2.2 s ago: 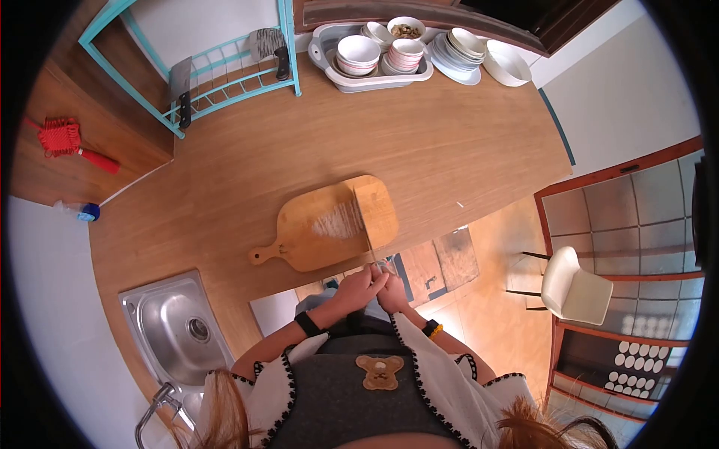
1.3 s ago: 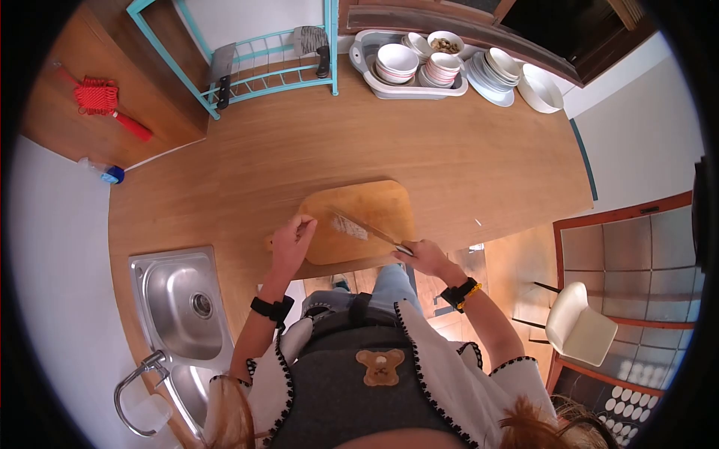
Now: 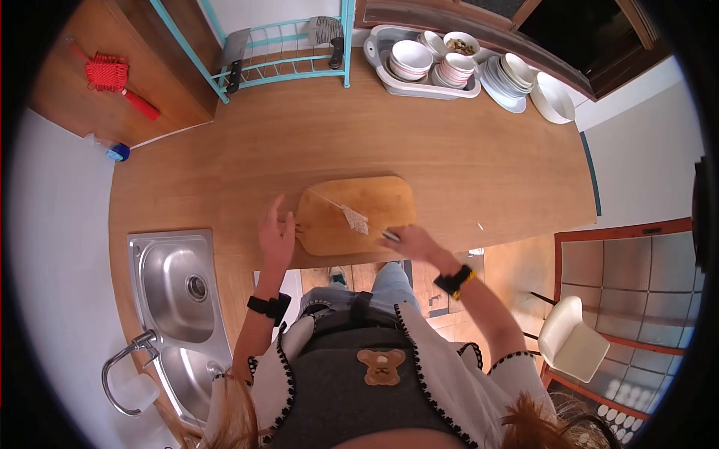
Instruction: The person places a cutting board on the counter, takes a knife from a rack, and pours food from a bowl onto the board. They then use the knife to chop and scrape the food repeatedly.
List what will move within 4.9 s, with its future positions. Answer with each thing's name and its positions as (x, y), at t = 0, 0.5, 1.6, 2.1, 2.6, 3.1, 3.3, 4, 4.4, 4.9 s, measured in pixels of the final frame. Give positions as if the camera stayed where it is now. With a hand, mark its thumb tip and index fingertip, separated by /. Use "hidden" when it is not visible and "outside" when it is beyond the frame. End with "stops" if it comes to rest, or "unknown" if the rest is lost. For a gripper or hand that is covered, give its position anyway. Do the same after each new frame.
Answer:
steel cleaver: (348, 212) (352, 203) (363, 223) (362, 215) (364, 214) (362, 213) (362, 209) (358, 213) (365, 215) (364, 209)
left hand: (289, 214)/(281, 199) (315, 213)/(311, 210) (332, 229)/(326, 231) (333, 220)/(330, 218) (336, 220)/(338, 214) (336, 216)/(335, 212) (341, 214)/(334, 211) (337, 215)/(329, 214) (343, 217)/(339, 214) (343, 213)/(337, 211)
right hand: (378, 244)/(387, 242) (381, 204)/(388, 199) (396, 228)/(402, 226) (391, 219)/(397, 218) (392, 217)/(399, 215) (392, 215)/(396, 214) (393, 210)/(394, 209) (386, 216)/(390, 214) (394, 222)/(398, 221) (398, 211)/(398, 211)

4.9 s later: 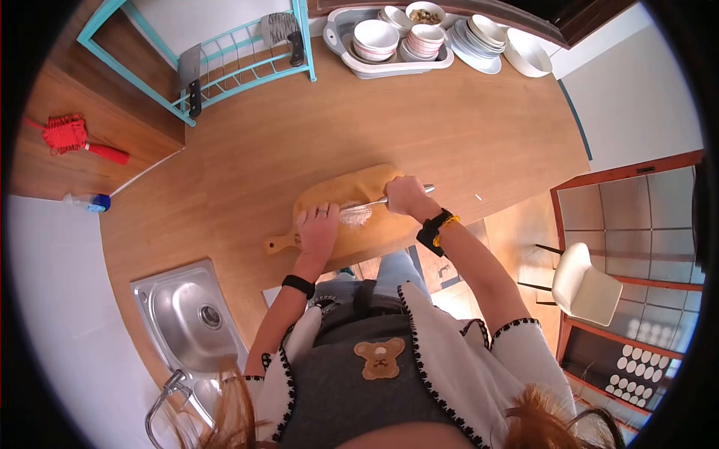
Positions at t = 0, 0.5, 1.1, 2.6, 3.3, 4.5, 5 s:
steel cleaver: (358, 205) (357, 212) (363, 223) (345, 225) (350, 213) (355, 208) (344, 215)
left hand: (339, 214)/(332, 214) (335, 220)/(327, 217) (339, 224)/(331, 223) (335, 214)/(333, 207) (341, 199)/(335, 190) (300, 204)/(296, 203) (299, 206)/(294, 208)
right hand: (393, 200)/(393, 199) (389, 214)/(392, 210) (393, 224)/(401, 222) (351, 243)/(356, 250) (362, 238)/(370, 251) (371, 246)/(377, 266) (362, 251)/(371, 258)

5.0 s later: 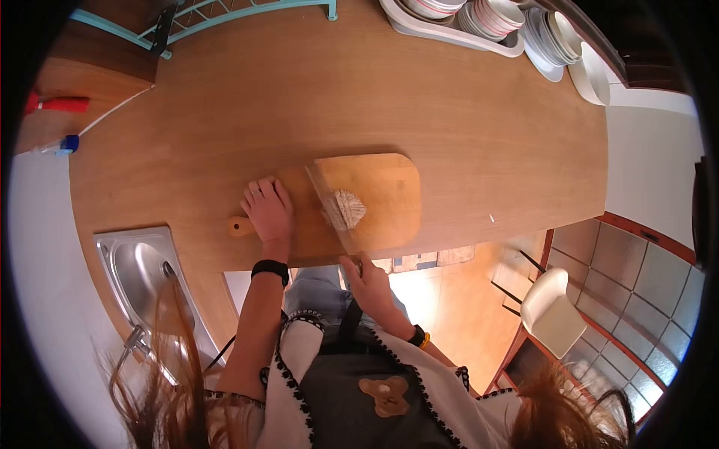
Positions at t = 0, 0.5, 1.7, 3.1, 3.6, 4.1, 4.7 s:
steel cleaver: (331, 208) (331, 205) (333, 191) (345, 202) (351, 203) (344, 207) (341, 211)
right hand: (344, 261)/(353, 265) (361, 249)/(376, 249) (369, 228)/(387, 240) (369, 242)/(387, 259) (374, 244)/(392, 262) (368, 248)/(385, 265) (366, 251)/(380, 265)

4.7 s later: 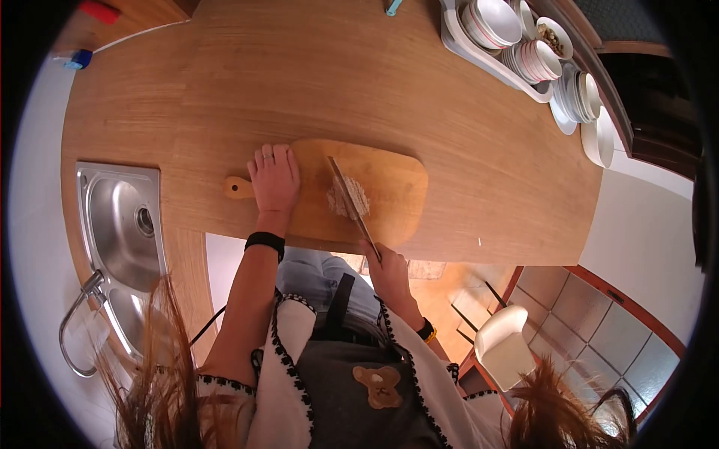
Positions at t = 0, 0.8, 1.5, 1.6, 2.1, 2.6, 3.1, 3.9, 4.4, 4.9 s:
steel cleaver: (348, 198) (328, 199) (385, 190) (379, 184) (374, 204) (362, 233) (367, 207) (378, 198) (368, 206) (365, 206)
pile of pale chopped food: (347, 198) (347, 198) (347, 198) (347, 198) (363, 217) (360, 203) (362, 196) stops
right hand: (365, 243)/(373, 260) (341, 247)/(344, 253) (403, 228)/(415, 244) (409, 219)/(423, 230) (418, 222)/(427, 218) (399, 247)/(417, 251) (391, 235)/(408, 246) (383, 254)/(394, 261) (365, 261)/(384, 255) (359, 258)/(376, 258)

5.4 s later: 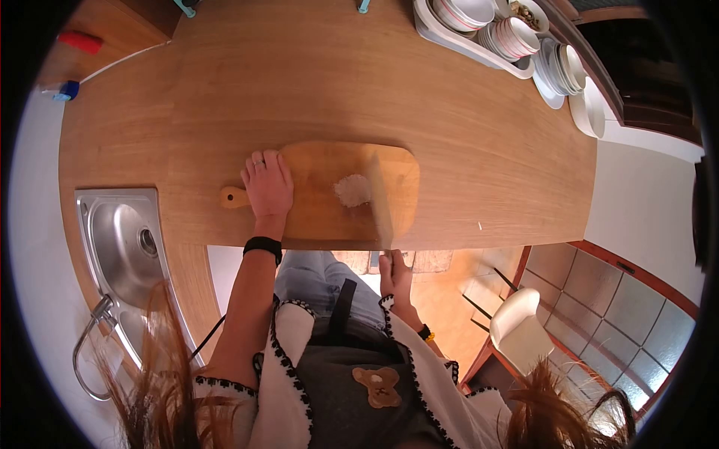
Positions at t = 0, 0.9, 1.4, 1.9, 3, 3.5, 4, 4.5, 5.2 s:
steel cleaver: (380, 201) (351, 205) (356, 208) (361, 206) (369, 210) (376, 211) (379, 215) (378, 211) (354, 213)
right hand: (382, 255)/(383, 260) (370, 256)/(374, 274) (374, 258)/(375, 274) (375, 260)/(375, 275) (382, 263)/(380, 279) (385, 266)/(381, 280) (390, 270)/(384, 285) (386, 265)/(380, 281) (369, 268)/(368, 283)

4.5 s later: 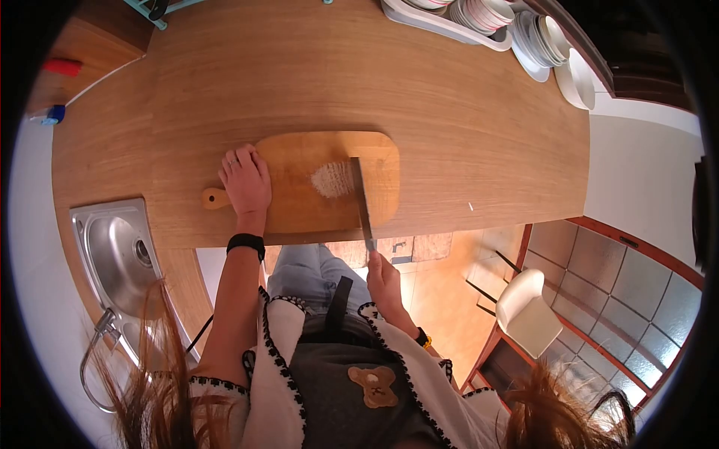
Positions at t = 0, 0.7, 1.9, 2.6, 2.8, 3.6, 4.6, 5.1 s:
steel cleaver: (362, 199) (337, 202) (336, 199) (342, 197) (341, 199) (317, 207) (340, 195) (332, 199)
right hand: (373, 254)/(370, 271) (355, 257)/(357, 274) (356, 253)/(357, 268) (360, 253)/(359, 268) (360, 252)/(359, 268) (343, 260)/(350, 276) (357, 250)/(357, 266) (353, 252)/(356, 269)

